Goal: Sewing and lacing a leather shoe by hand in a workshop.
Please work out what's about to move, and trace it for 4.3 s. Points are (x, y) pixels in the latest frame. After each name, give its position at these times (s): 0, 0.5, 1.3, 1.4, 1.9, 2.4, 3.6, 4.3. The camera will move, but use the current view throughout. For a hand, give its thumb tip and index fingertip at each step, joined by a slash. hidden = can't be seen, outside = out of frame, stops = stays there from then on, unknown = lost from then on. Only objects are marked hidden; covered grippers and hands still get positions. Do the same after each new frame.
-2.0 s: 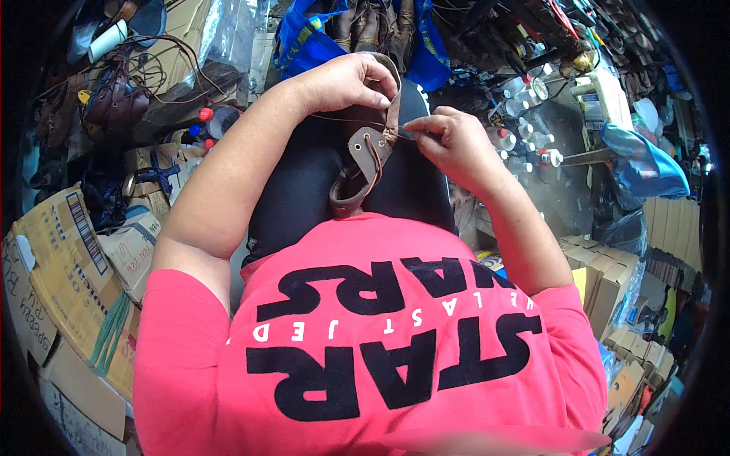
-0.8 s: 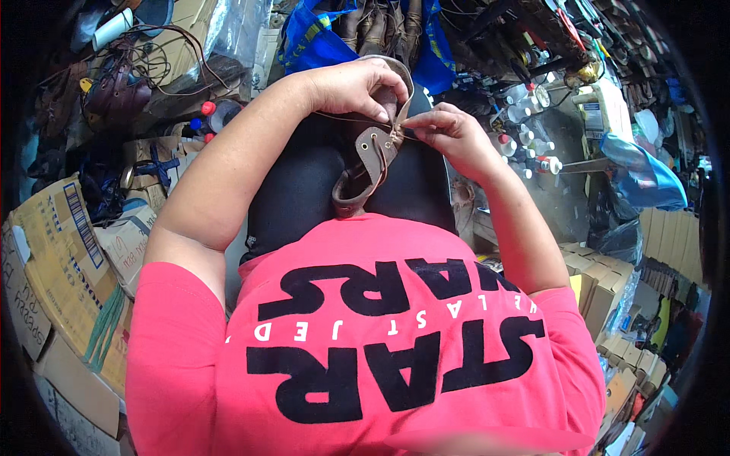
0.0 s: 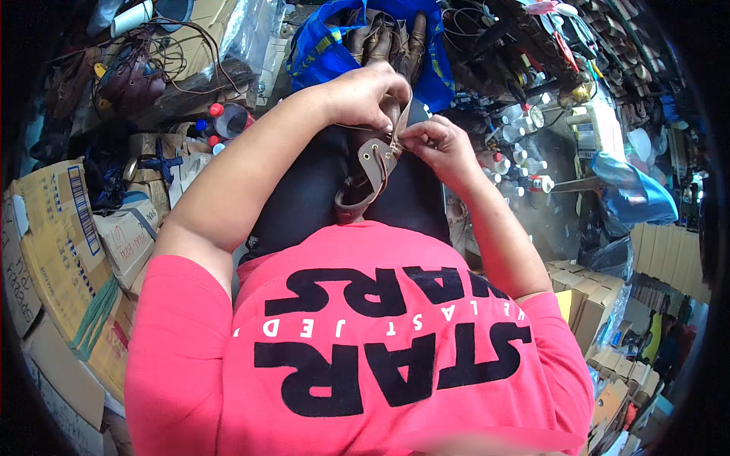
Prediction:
tan stitching thread: (395, 139) (370, 132) (382, 136) (383, 134) (384, 134) (383, 136) (395, 137) (409, 126)
left hand: (383, 112)/(403, 101) (340, 133)/(342, 128) (355, 129)/(369, 126) (353, 129)/(369, 125) (354, 130)/(371, 126) (353, 136)/(371, 133) (366, 134)/(360, 129) (368, 132)/(370, 128)
right hand: (410, 145)/(404, 137) (417, 154)/(404, 139) (425, 148)/(402, 135) (426, 148)/(403, 136) (429, 149)/(402, 136) (422, 151)/(399, 136) (410, 138)/(413, 135) (443, 114)/(444, 108)

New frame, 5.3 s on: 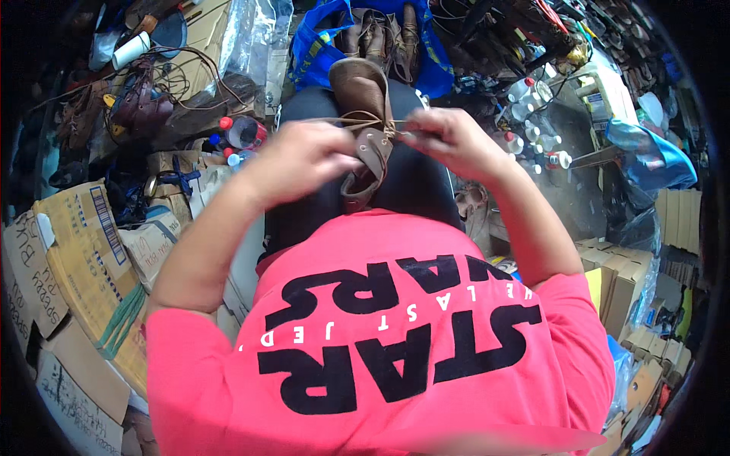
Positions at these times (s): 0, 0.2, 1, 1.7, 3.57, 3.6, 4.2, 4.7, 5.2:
brown leather shoe upper: (370, 132) (368, 134) (366, 132) (372, 137) (368, 132) (369, 132) (366, 129) (366, 130) (381, 122)
tan stitching thread: (365, 119) (386, 115) (403, 118) (412, 112) (339, 121) (338, 120) (332, 111) (345, 113) (387, 142)
left hand: (333, 159)/(328, 154) (106, 114)/(103, 108) (225, 109)/(225, 123) (386, 118)/(380, 106) (304, 147)/(301, 144) (297, 137)/(290, 140) (250, 82)/(251, 115) (227, 91)/(245, 102) (378, 183)/(364, 137)
right hand: (428, 133)/(421, 129) (543, 164)/(545, 152) (470, 136)/(477, 133) (414, 111)/(410, 105) (414, 134)/(424, 129) (422, 118)/(429, 121) (474, 84)/(472, 110) (475, 114)/(467, 119) (393, 98)/(401, 81)

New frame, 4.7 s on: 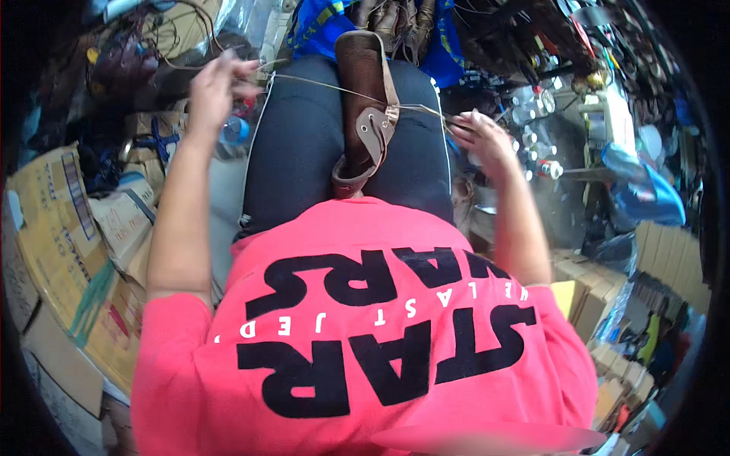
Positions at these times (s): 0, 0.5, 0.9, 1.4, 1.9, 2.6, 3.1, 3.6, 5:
brown leather shoe upper: (368, 112) (386, 105) (413, 99) (387, 107) (400, 104) (391, 105) (374, 114) stops
tan stitching thread: (363, 96) (416, 145) (416, 145) (416, 145) (416, 145) (416, 145) (416, 145) (414, 111) (392, 113)
left hand: (221, 50)/(239, 65) (374, 171)/(367, 120) (359, 104)/(386, 89) (345, 158)/(354, 137) (380, 157)/(374, 143) (385, 160)/(370, 137) (375, 84)/(379, 63) (407, 103)/(407, 74) (387, 103)/(400, 100)
right hand: (482, 113)/(473, 116) (403, 82)/(413, 65) (437, 107)/(436, 106) (416, 90)/(421, 98) (424, 87)/(432, 87) (412, 93)/(418, 92) (409, 97)/(415, 82) (418, 131)/(419, 123) (427, 132)/(419, 121)

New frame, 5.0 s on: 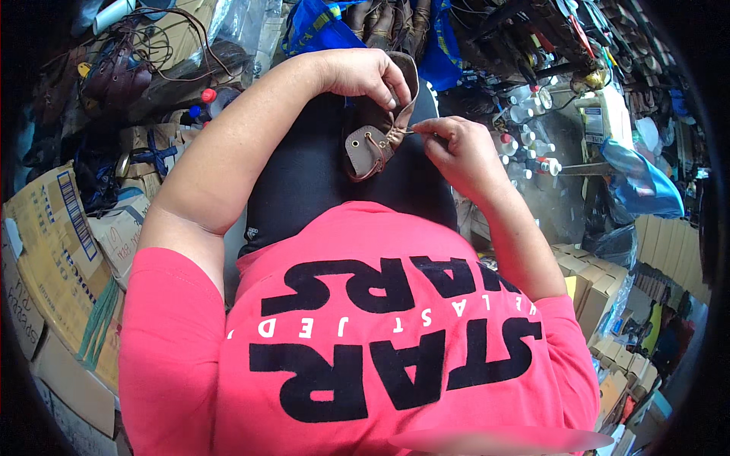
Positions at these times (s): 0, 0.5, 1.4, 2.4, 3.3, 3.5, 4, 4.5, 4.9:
tan stitching thread: (401, 131) (402, 130) (383, 123) (393, 126) (398, 132) (391, 130) (401, 140) (436, 153) (433, 137)
left hand: (388, 111)/(402, 107) (395, 114)/(405, 106) (349, 122)/(358, 115) (364, 114)/(378, 112) (375, 111)/(385, 110) (362, 120)/(373, 112) (378, 117)/(373, 111) (374, 115)/(374, 110) (368, 116)/(369, 110)
right hand: (430, 140)/(422, 129) (427, 135)/(415, 124) (412, 147)/(400, 126) (422, 132)/(403, 120) (415, 131)/(401, 118) (413, 138)/(404, 119) (400, 123)/(405, 122) (441, 150)/(444, 147) (429, 122)/(433, 115)

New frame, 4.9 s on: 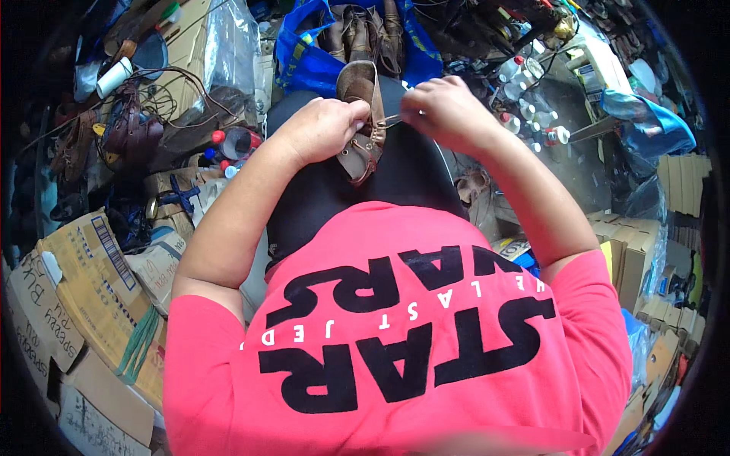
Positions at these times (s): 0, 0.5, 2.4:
brown leather shoe upper: (365, 123) (348, 130) (358, 122)
tan stitching thread: (390, 120) (382, 108) (372, 120)
left hand: (356, 124)/(356, 119) (326, 129)/(327, 123) (72, 155)/(59, 157)
right hand: (412, 115)/(415, 109) (465, 100)/(470, 96) (569, 179)/(574, 168)

